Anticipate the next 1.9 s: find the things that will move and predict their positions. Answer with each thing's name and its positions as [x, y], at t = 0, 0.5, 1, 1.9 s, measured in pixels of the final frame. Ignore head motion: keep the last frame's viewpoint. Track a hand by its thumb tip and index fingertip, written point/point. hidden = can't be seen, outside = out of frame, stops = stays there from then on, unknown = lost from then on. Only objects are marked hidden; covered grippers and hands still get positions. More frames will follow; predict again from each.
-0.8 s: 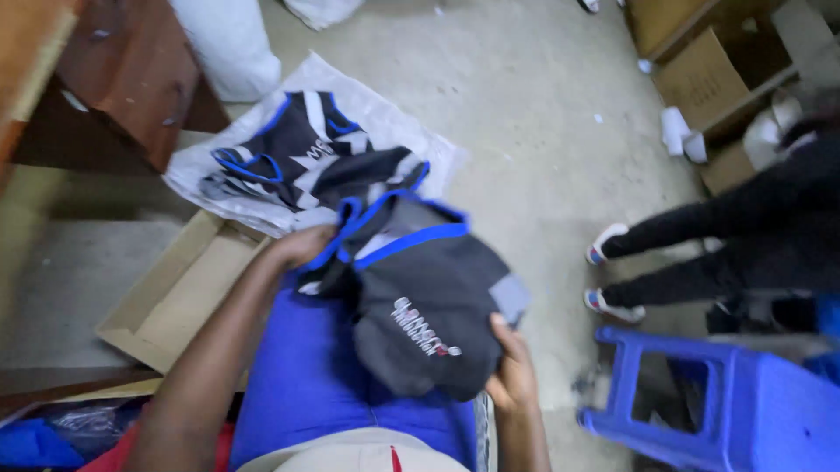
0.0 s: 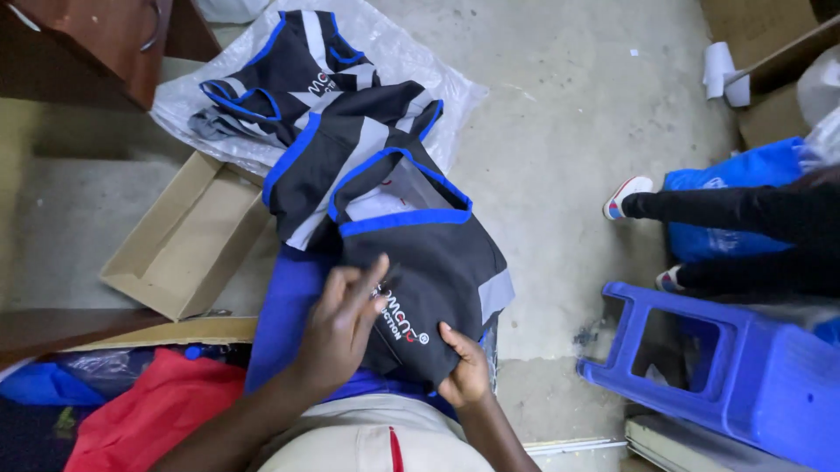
left hand: [384, 306]/[384, 263] [402, 368]/[403, 331] [416, 362]/[409, 329] [402, 358]/[393, 328]
right hand: [442, 325]/[424, 315] [440, 330]/[452, 305] [434, 346]/[452, 320] [465, 323]/[447, 305]

